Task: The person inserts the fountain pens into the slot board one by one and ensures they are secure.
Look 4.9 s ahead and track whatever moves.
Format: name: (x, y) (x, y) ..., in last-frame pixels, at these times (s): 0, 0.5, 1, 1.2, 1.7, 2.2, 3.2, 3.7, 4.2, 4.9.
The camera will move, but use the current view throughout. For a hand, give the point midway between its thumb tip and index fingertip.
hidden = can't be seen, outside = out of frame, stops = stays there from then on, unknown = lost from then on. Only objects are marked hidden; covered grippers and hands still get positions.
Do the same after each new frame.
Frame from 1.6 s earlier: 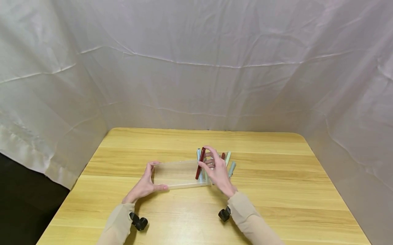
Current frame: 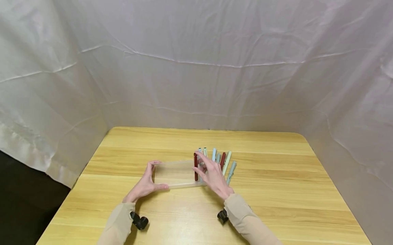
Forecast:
right hand: (195, 160) (194, 159) (194, 157) (194, 157) (194, 156) (195, 156) (228, 162) (235, 164) (234, 166) (234, 168)

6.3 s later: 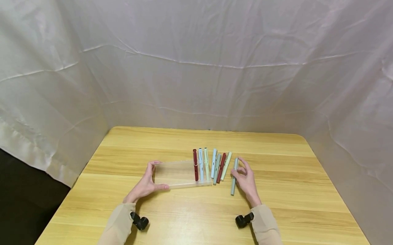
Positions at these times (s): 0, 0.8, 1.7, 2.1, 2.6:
gray-blue fountain pen: (235, 177) (237, 173) (231, 163) (224, 159) hidden
right hand: (236, 163) (241, 160) (237, 150) (229, 148) unknown

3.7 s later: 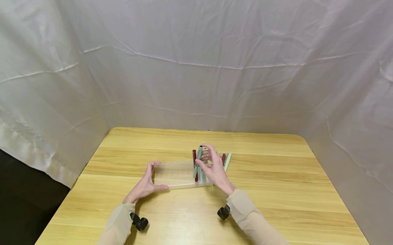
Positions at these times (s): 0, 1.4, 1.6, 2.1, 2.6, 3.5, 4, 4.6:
gray-blue fountain pen: (198, 163) (190, 167) stops
right hand: (199, 153) (190, 161) (189, 162) (190, 162) (189, 160) stops

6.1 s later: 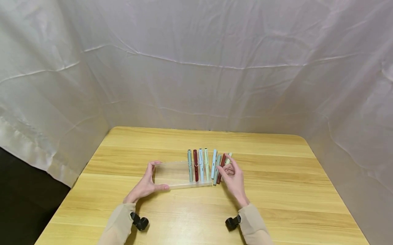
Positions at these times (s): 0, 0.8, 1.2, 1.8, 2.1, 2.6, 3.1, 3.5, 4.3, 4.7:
pale green fountain pen: (228, 162) (228, 162) (227, 167) (230, 172) (230, 172) (230, 175) (230, 176) (231, 175) (229, 171) (230, 167)
right hand: (222, 161) (230, 163) (229, 163) (233, 164) (232, 162) (231, 163) (231, 163) (231, 163) (231, 158) (230, 154)

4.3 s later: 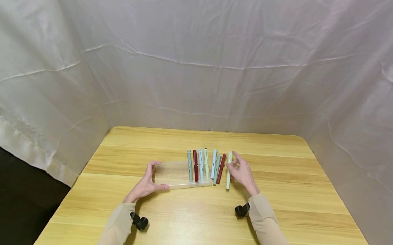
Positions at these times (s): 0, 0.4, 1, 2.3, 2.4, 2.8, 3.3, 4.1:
pale green fountain pen: (229, 171) (229, 167) (225, 161) (206, 159) (204, 160) (198, 161) (192, 164) hidden
right hand: (231, 158) (230, 155) (228, 150) (210, 150) (208, 151) (200, 152) (192, 155) unknown

